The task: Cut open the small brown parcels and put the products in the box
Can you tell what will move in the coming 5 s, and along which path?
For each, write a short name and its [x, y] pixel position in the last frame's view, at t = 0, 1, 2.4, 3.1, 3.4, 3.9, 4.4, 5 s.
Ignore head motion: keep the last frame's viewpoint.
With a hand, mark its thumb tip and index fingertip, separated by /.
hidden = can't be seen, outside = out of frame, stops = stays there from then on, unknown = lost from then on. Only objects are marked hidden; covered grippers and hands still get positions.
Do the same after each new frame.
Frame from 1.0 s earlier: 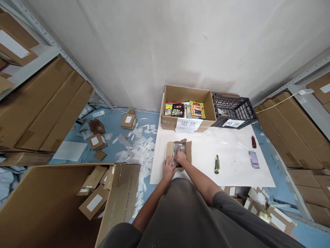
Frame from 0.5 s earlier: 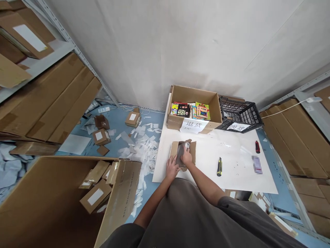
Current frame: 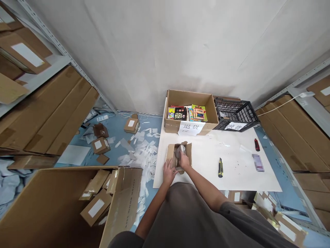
small open cardboard box: [179, 156] [170, 156] stops
flat tan product pack with colorful logo: [180, 153] [192, 162] [194, 160] [200, 138] [201, 132] [199, 131] [205, 128] [202, 135]
translucent white wrapping: [180, 152] [195, 157] [191, 154] hidden hidden hidden hidden hidden
left hand: [178, 171]/[176, 171] [190, 167]/[191, 163] [195, 163]/[194, 158] [205, 149]/[200, 135] [204, 143]/[198, 131] [209, 146]/[201, 126] [211, 141]/[205, 129] [211, 147]/[203, 127]
right hand: [180, 160]/[179, 150] [201, 162]/[204, 155] [206, 162]/[205, 158] [221, 150]/[217, 139] [220, 146]/[218, 134] [218, 146]/[219, 130] [222, 145]/[223, 130] [227, 148]/[220, 133]

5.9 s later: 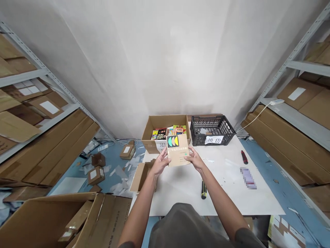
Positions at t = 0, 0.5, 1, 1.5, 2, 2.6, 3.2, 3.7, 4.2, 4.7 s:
small open cardboard box: [143, 177] [143, 177] [143, 177] [143, 177] [143, 177] [143, 177] [151, 178] [151, 177] [168, 168] [313, 240]
flat tan product pack with colorful logo: [178, 150] [166, 143] [160, 131] stops
translucent white wrapping: hidden hidden hidden hidden [184, 179] [182, 182] [148, 181] [149, 181] [167, 171] [315, 247]
left hand: [171, 159]/[166, 145] [157, 147]/[155, 138] [149, 131]/[148, 126] [164, 156]/[165, 152] [172, 182]/[173, 178] [178, 184]/[180, 181] [143, 196]/[144, 184] [143, 196]/[143, 194] [159, 185]/[160, 187] outside
right hand: [184, 157]/[185, 146] [172, 145]/[172, 138] [158, 130]/[160, 127] [174, 159]/[175, 157] [193, 190]/[194, 180] [182, 182]/[180, 178] [142, 185]/[144, 175] [152, 197]/[153, 195] [170, 186]/[171, 183] outside

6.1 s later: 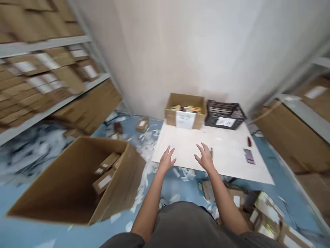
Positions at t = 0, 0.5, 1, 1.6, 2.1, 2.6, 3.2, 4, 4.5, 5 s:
small brown parcel with shiny tape: hidden [127, 162] [127, 162] [127, 162] [124, 163] [110, 164] [89, 158] [185, 144] [184, 142] [186, 140]
left hand: [174, 159]/[175, 149] [92, 186]/[82, 181] [112, 170]/[106, 166] [121, 169]/[115, 166] [124, 169]/[117, 164] [109, 170]/[100, 165] [86, 168]/[73, 157] [177, 148]/[181, 138] [184, 156]/[182, 143] [181, 145]/[182, 138]
right hand: [196, 154]/[196, 145] [119, 158]/[110, 150] [118, 154]/[110, 151] [121, 156]/[115, 156] [127, 158]/[120, 159] [114, 160]/[104, 159] [100, 153]/[82, 149] [189, 152]/[190, 140] [186, 150]/[188, 142] [189, 146]/[189, 140]

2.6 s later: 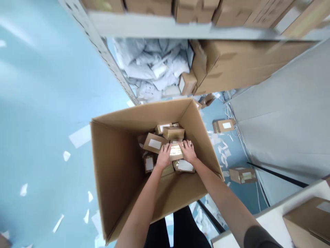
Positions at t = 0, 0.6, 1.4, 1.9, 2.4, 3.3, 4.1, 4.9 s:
small brown parcel with shiny tape: [176, 151] [190, 188] outside outside outside outside outside outside
left hand: [171, 159]/[172, 144] [175, 205]/[188, 184] outside outside outside outside outside outside
right hand: [183, 154]/[179, 142] [206, 198]/[204, 176] outside outside outside outside outside outside

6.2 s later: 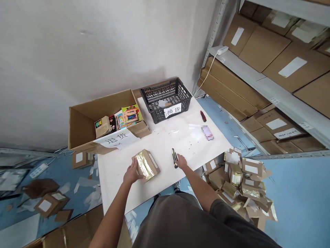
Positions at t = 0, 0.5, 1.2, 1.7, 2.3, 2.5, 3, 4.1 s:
small brown parcel with shiny tape: [146, 165] [148, 165] [146, 168] [146, 167] [148, 166] [149, 165] [147, 173] [148, 172]
black and yellow utility knife: [175, 158] [162, 151] [145, 161] [155, 177] [165, 158] [163, 156] [158, 157] [169, 171]
left hand: [144, 176]/[137, 157] [147, 178]/[140, 159] [145, 180]/[140, 160] [145, 179]/[140, 160] [156, 179]/[156, 166] [157, 179]/[158, 166] [157, 180]/[155, 171] [158, 178]/[156, 169]
right hand: [176, 161]/[177, 155] [162, 159]/[162, 150] [145, 174]/[143, 159] [156, 189]/[153, 179] [158, 165]/[167, 154] [158, 165]/[165, 153] [157, 164]/[160, 156] [166, 172]/[173, 174]

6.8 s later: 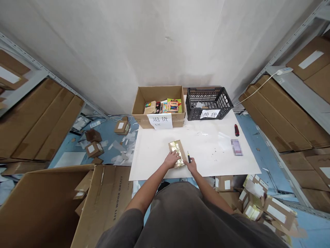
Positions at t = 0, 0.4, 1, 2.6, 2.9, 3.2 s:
small brown parcel with shiny tape: [178, 154] [168, 156] stops
black and yellow utility knife: [189, 159] [183, 150] [184, 158] [182, 166] [182, 163] [198, 162]
left hand: [175, 164]/[180, 158] [173, 167]/[174, 157] [174, 166]/[174, 155] [172, 155]/[171, 147] stops
right hand: [184, 160]/[189, 159] [180, 152]/[183, 151] [181, 160]/[186, 162] [180, 167]/[181, 166] [179, 164]/[182, 160] [194, 162]/[197, 160]

